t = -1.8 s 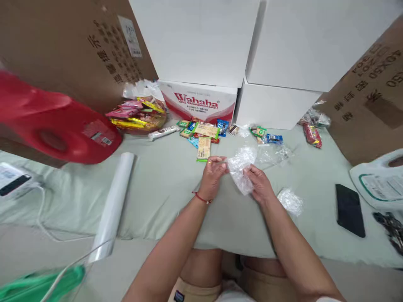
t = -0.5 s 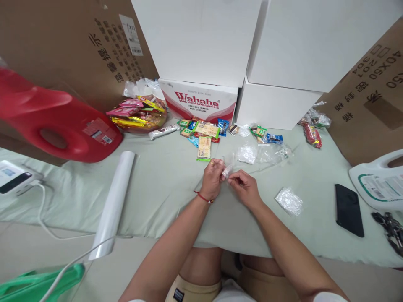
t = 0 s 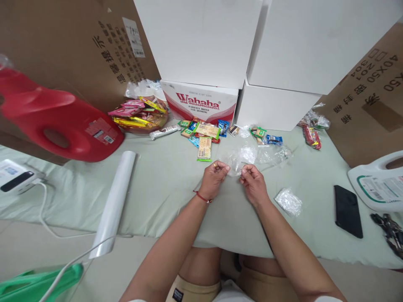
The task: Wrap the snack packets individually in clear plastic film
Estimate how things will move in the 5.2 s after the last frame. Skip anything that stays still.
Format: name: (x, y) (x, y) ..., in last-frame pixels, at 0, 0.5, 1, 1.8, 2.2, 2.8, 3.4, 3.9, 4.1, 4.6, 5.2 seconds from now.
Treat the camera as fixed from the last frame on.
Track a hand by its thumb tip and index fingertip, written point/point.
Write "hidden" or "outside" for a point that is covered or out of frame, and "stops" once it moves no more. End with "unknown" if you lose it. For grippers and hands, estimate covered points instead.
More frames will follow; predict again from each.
clear plastic film sheet: (235, 165) (235, 169) (236, 168) (242, 208) (231, 210) (263, 271) (232, 220) (213, 212) (216, 205) (237, 205) (245, 203)
left hand: (231, 167)/(225, 169) (226, 168)/(220, 168) (219, 165)/(215, 164) (246, 198)/(235, 199) (191, 187)/(187, 193) (210, 240)/(209, 247) (197, 239)/(201, 242) (152, 193)/(155, 184) (159, 185)/(161, 178) (193, 212)/(200, 211) (223, 195)/(225, 182)
right hand: (242, 169)/(243, 171) (248, 165)/(247, 166) (256, 163)/(255, 163) (259, 207)/(254, 190) (278, 239)/(269, 236) (326, 260)/(306, 245) (249, 194)/(253, 199) (240, 179)/(243, 184) (244, 177)/(248, 182) (266, 177)/(269, 181) (219, 248)/(212, 224)

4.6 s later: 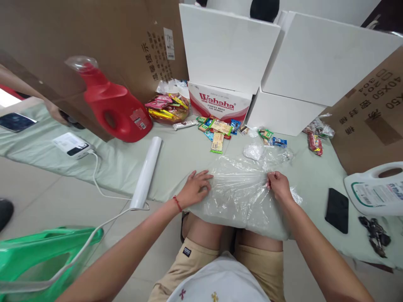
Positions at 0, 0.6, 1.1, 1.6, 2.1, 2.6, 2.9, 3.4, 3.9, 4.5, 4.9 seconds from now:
green-edged cracker packet: (217, 143) (217, 143) (217, 138) (218, 128) (231, 160) (233, 184) (230, 183) (238, 183) stops
green-edged cracker packet: (221, 127) (221, 127) (221, 127) (218, 124) (237, 155) (234, 181) (230, 181) (238, 181) stops
left hand: (204, 191)/(209, 192) (230, 181)/(232, 171) (217, 183)/(220, 171) (217, 182)/(219, 171) (217, 182)/(217, 168) (216, 182)/(216, 168) (216, 181)/(216, 168) (215, 180)/(217, 167) (222, 163)/(229, 142) (215, 201)/(227, 191) (219, 197)/(235, 194)
right hand: (268, 172)/(269, 176) (223, 221)/(219, 201) (209, 142)/(224, 137) (222, 133)/(225, 124) (237, 164)/(234, 150) (237, 190)/(233, 175) (234, 188)/(230, 176) (241, 165)/(239, 154) (239, 163)/(240, 166) (252, 223)/(249, 208) (257, 200)/(255, 205)

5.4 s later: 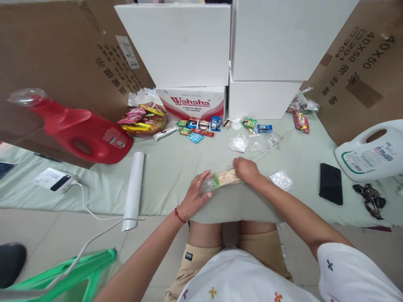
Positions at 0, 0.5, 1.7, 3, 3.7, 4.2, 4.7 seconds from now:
clear plastic film sheet: (224, 179) (223, 178) (230, 178) (228, 192) (240, 183) (303, 145) (304, 117)
green-edged cracker packet: (227, 178) (226, 178) (229, 177) (228, 192) (240, 183) (303, 145) (305, 117)
green-edged cracker packet: (227, 176) (226, 177) (229, 176) (228, 191) (242, 182) (304, 144) (306, 116)
left hand: (211, 188)/(211, 171) (205, 183)/(201, 176) (221, 181)/(219, 167) (232, 176)/(224, 187) (244, 174)/(243, 181) (203, 186)/(202, 187) (202, 196)/(204, 193)
right hand: (234, 165)/(235, 166) (237, 163)/(234, 162) (240, 174)/(244, 172) (236, 196)/(227, 180) (244, 191)/(243, 177) (304, 141)/(304, 144) (308, 106)/(311, 107)

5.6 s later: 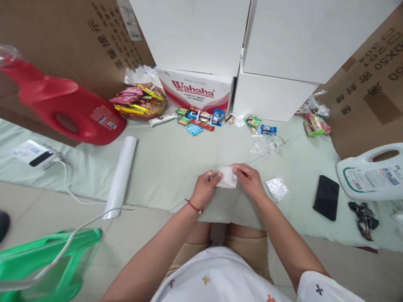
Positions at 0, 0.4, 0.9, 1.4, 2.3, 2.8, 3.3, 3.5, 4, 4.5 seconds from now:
clear plastic film sheet: (227, 177) (259, 173) (244, 188) (247, 197) (249, 204) (244, 208) (216, 210) (221, 222) (230, 219) (234, 192)
small folded plastic film: (225, 178) (218, 160) stops
left hand: (223, 173)/(221, 175) (213, 161)/(202, 154) (232, 184)/(222, 189) (242, 191)/(236, 192) (235, 198)/(229, 202) (244, 215)/(237, 209) (201, 205)/(198, 202) (202, 209)/(202, 207) (201, 198)/(201, 202) (203, 192)/(203, 194)
right hand: (234, 170)/(231, 170) (263, 168)/(263, 169) (262, 183)/(262, 185) (266, 184)/(266, 188) (265, 197)/(264, 199) (253, 208)/(250, 206) (259, 226)/(266, 193) (263, 234)/(236, 199) (258, 211)/(259, 210) (265, 173)/(264, 172)

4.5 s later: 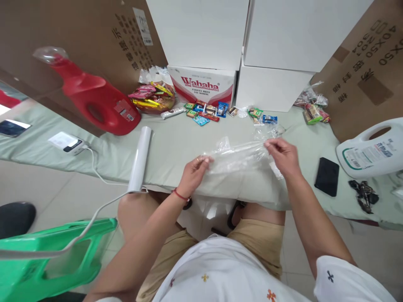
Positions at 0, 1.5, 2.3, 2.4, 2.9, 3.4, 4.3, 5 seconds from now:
clear plastic film sheet: (239, 161) (238, 178) (237, 183) (235, 183) (236, 175) (221, 172) stops
red snack bar: (210, 117) (210, 117) (210, 117) (210, 117) (210, 117) (210, 117) (199, 101) (209, 107)
small brown and white snack packet: (211, 109) (211, 109) (211, 109) (211, 109) (211, 109) (211, 109) hidden (213, 121)
left hand: (213, 160)/(213, 165) (221, 149)/(220, 154) (224, 173)/(226, 163) (222, 173)/(223, 162) (219, 173)/(218, 158) (207, 167)/(209, 153) stops
right hand: (266, 144)/(266, 146) (262, 202)/(254, 202) (250, 163)/(254, 152) (245, 165)/(246, 160) (229, 139)/(230, 132) (256, 117)/(259, 113) (202, 104)/(205, 102) (210, 116)/(215, 114)

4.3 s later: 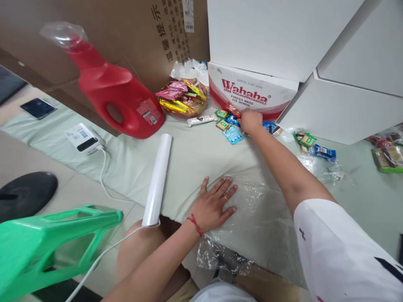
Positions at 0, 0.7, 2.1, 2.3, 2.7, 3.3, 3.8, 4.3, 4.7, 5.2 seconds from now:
clear plastic film sheet: (249, 225) (249, 225) (249, 225) (249, 225) (249, 225) (249, 225) (249, 225) (253, 220) (259, 232) (257, 232)
red snack bar: (236, 112) (251, 125) (247, 214) (251, 214) (255, 216) (255, 216) (255, 216) (255, 216) (255, 216) (257, 220)
white snack bar: (202, 120) (202, 120) (202, 120) (202, 120) (202, 120) (215, 147) (248, 198) (248, 199) (250, 203) (252, 204)
left hand: (235, 209)/(237, 187) (235, 209)/(238, 187) (229, 198)/(236, 183) (230, 198)/(235, 183) (230, 199)/(236, 184) (229, 198)/(235, 183) (228, 197)/(235, 182) (232, 182)/(235, 166) (238, 200)/(246, 198) (227, 236)/(245, 231)
right hand: (239, 117)/(243, 114) (251, 139)/(256, 136) (254, 220)/(250, 209) (257, 221)/(253, 208) (235, 161)/(235, 163) (224, 151)/(223, 145) (261, 208)/(254, 201) (261, 190)/(260, 179) (274, 207)/(264, 204) (260, 271)/(257, 255)

